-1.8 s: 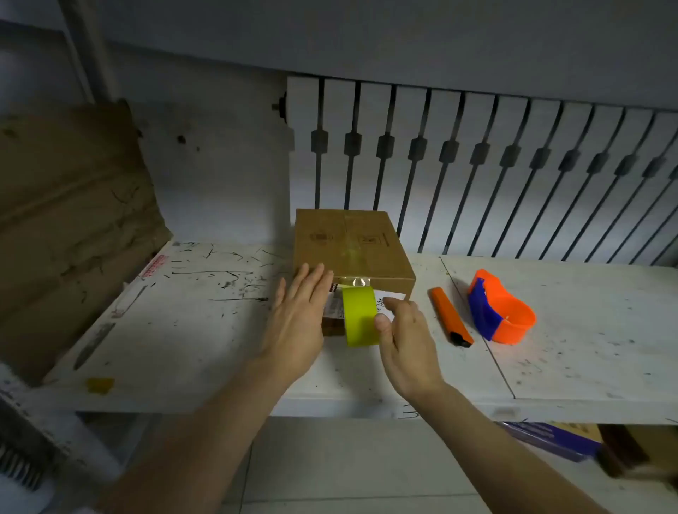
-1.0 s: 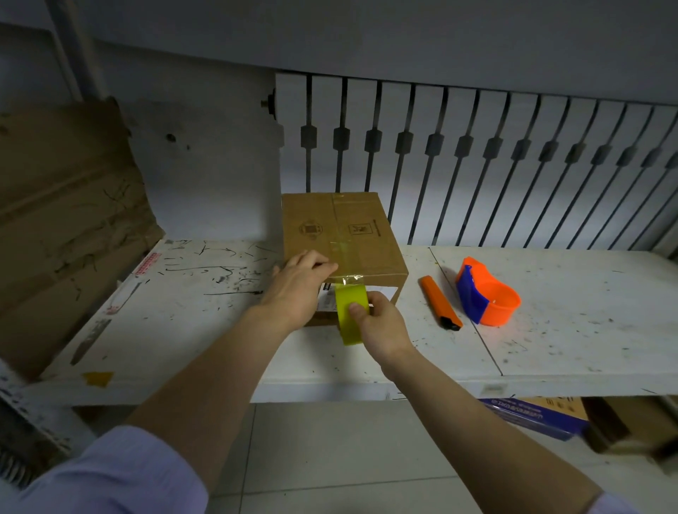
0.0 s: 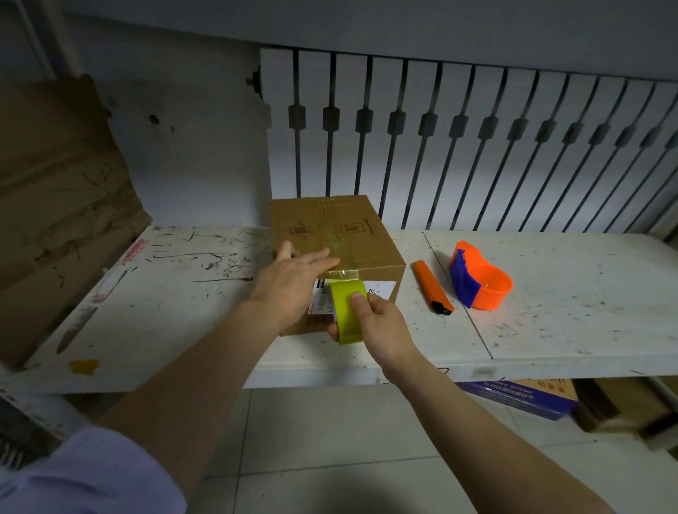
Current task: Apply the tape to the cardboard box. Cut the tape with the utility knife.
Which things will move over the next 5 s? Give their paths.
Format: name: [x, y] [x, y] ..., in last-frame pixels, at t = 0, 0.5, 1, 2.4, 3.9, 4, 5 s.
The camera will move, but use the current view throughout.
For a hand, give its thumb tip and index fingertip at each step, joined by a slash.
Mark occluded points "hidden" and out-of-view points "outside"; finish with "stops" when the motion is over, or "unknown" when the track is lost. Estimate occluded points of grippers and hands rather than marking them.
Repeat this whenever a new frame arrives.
yellow tape roll: [347, 311] [345, 314] [345, 338] [356, 349] [340, 362] [342, 364] [345, 370]
orange utility knife: [431, 287] [431, 287] [431, 287] [431, 287] [334, 251] [335, 251] [389, 303]
left hand: [294, 277]/[336, 246] [300, 277]/[336, 249] [297, 276]/[336, 249] [361, 319]/[335, 308] [349, 331]/[351, 324] [349, 329]/[356, 323] [348, 328]/[349, 328]
right hand: [355, 292]/[338, 303] [354, 287]/[341, 304] [347, 315]/[341, 319] [427, 311]/[422, 308] [338, 269]/[344, 248] [338, 269]/[343, 248] [406, 321]/[395, 309]

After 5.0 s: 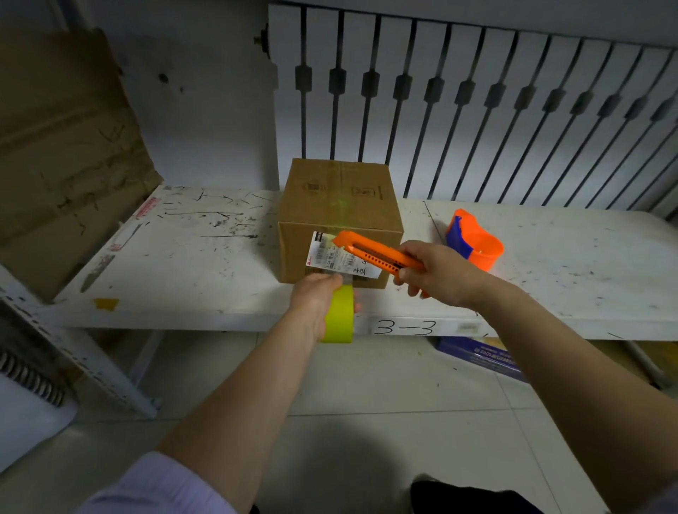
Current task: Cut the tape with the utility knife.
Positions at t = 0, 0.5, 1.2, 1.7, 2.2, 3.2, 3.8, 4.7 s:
yellow tape roll: [339, 315] [340, 314] [340, 314] [339, 316] [340, 316] [335, 318] [327, 327] [315, 292]
orange utility knife: [381, 254] [383, 252] [376, 252] [375, 256] [375, 258] [370, 254] [388, 271] [365, 285]
left hand: [343, 278]/[344, 278] [342, 275]/[343, 277] [341, 275]/[343, 277] [339, 274]/[343, 279] [341, 272]/[346, 278] [334, 278]/[331, 280] [323, 284]/[320, 285] [323, 257]/[328, 257]
right hand: [395, 270]/[386, 260] [389, 257]/[391, 249] [374, 252]/[375, 238] [376, 254]/[376, 245] [375, 257]/[378, 249] [379, 253]/[375, 240] [399, 270]/[395, 258] [377, 294]/[370, 280]

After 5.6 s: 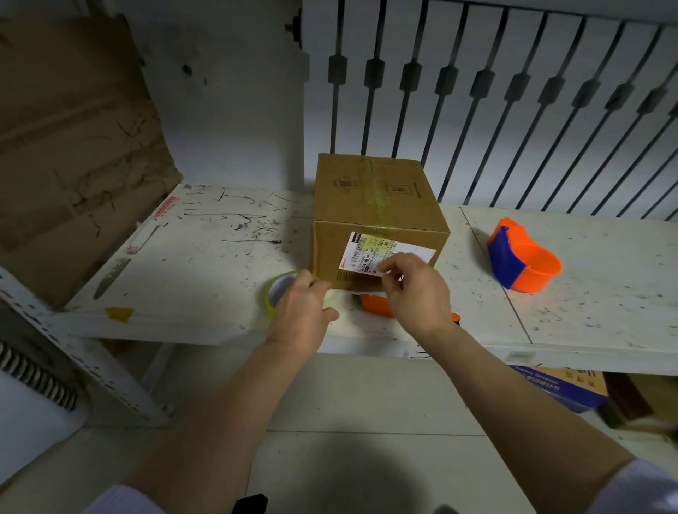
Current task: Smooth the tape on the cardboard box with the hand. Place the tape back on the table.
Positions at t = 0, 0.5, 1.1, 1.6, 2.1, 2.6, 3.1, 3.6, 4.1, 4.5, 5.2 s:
yellow tape roll: [280, 294] [311, 296] [311, 296] [311, 296] [311, 296] [311, 296] [311, 296] [311, 296] [311, 296] [311, 296] [292, 289]
left hand: [337, 307]/[327, 281] [381, 213]/[375, 185] [376, 238]/[374, 195] [354, 261]/[370, 193] [366, 245]/[371, 191] [358, 248]/[371, 194] [363, 239]/[371, 193] [382, 248]/[371, 194] [343, 244]/[370, 193] [324, 265]/[313, 268] [320, 313]/[322, 290]
right hand: [389, 269]/[380, 263] [401, 220]/[399, 195] [379, 229]/[390, 206] [365, 226]/[389, 206] [363, 244]/[388, 210] [378, 246]/[387, 207] [379, 246]/[388, 207] [367, 258]/[390, 211] [384, 251]/[389, 205] [393, 245]/[389, 230] [342, 293]/[336, 293]

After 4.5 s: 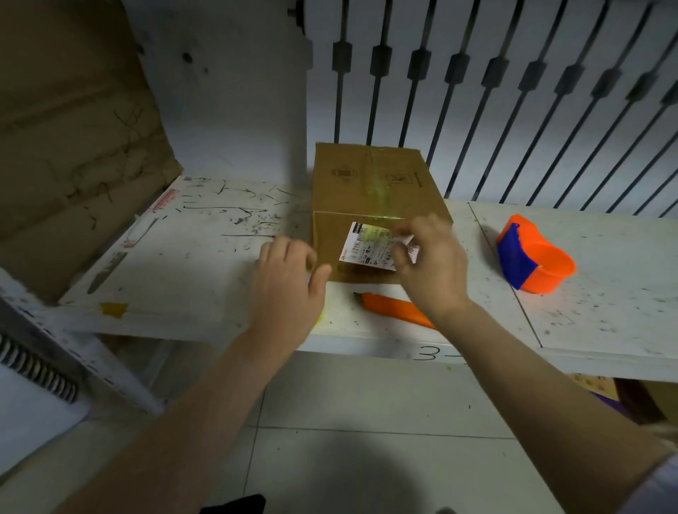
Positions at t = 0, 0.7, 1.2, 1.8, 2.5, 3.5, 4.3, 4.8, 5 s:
yellow tape roll: [318, 316] [290, 288] [322, 320] [301, 459] outside outside [302, 499] [318, 473] [316, 494]
left hand: [325, 263]/[313, 265] [320, 311]/[322, 287] [330, 314]/[334, 282] [324, 311]/[322, 327] [300, 324]/[300, 337] [311, 344]/[314, 300] [312, 336]/[313, 312] [316, 323]/[314, 318] [323, 317]/[322, 314]
right hand: [397, 242]/[394, 226] [343, 292]/[337, 291] [347, 288]/[334, 287] [362, 280]/[346, 241] [327, 317]/[320, 334] [328, 315]/[319, 340] [331, 317]/[332, 335] [331, 347]/[334, 278] [327, 337]/[322, 314]

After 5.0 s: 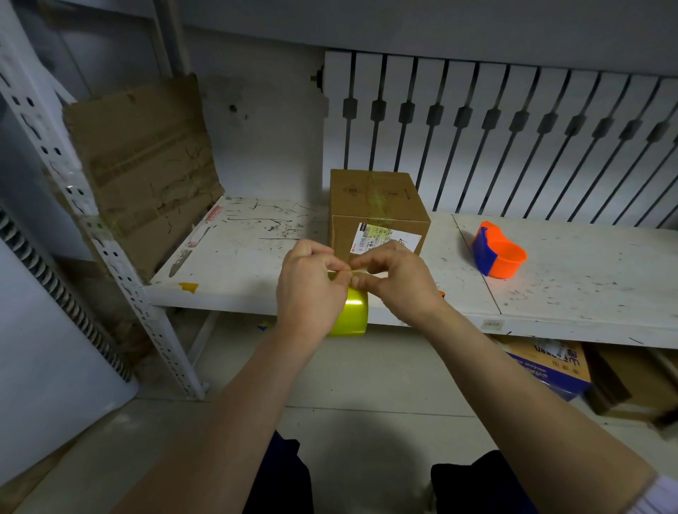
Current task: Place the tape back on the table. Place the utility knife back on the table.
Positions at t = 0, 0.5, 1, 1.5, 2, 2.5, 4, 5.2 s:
yellow tape roll: [350, 308] [360, 297] [371, 292] [401, 281] [498, 279] [540, 270] stops
orange utility knife: [441, 294] [441, 294] [441, 294] [441, 294] [441, 294] [441, 294] [409, 274] [475, 271]
left hand: [346, 264]/[345, 264] [330, 253]/[333, 260] [375, 278]/[368, 263] [387, 266]/[396, 255] [445, 263]/[451, 261] [458, 253]/[464, 256] [373, 301]/[376, 298] [407, 297]/[414, 298]
right hand: [348, 275]/[344, 265] [369, 262]/[370, 270] [378, 266]/[383, 265] [401, 281]/[405, 287] [512, 269]/[504, 273] [544, 275]/[541, 275] [418, 292]/[417, 300] [466, 292]/[469, 295]

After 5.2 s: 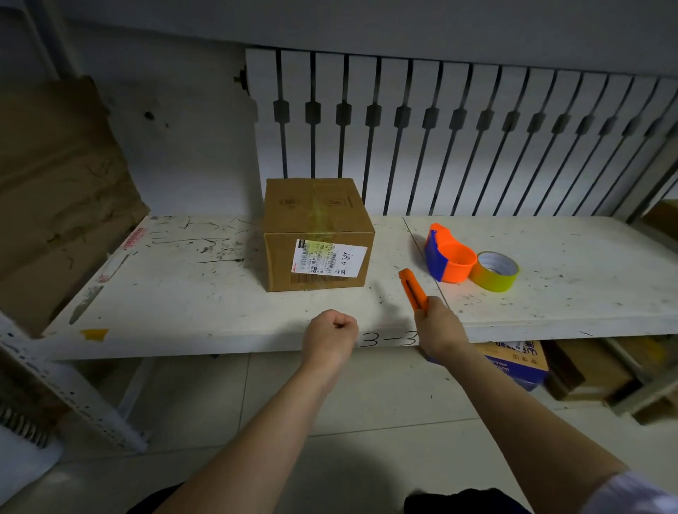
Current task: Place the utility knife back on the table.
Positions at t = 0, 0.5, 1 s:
orange utility knife: [416, 295] [412, 262] [401, 251]
left hand: [352, 322]/[360, 323] [358, 288]/[365, 289] [333, 284]/[327, 277]
right hand: [417, 307]/[421, 309] [413, 284]/[411, 247] [382, 265]/[388, 245]

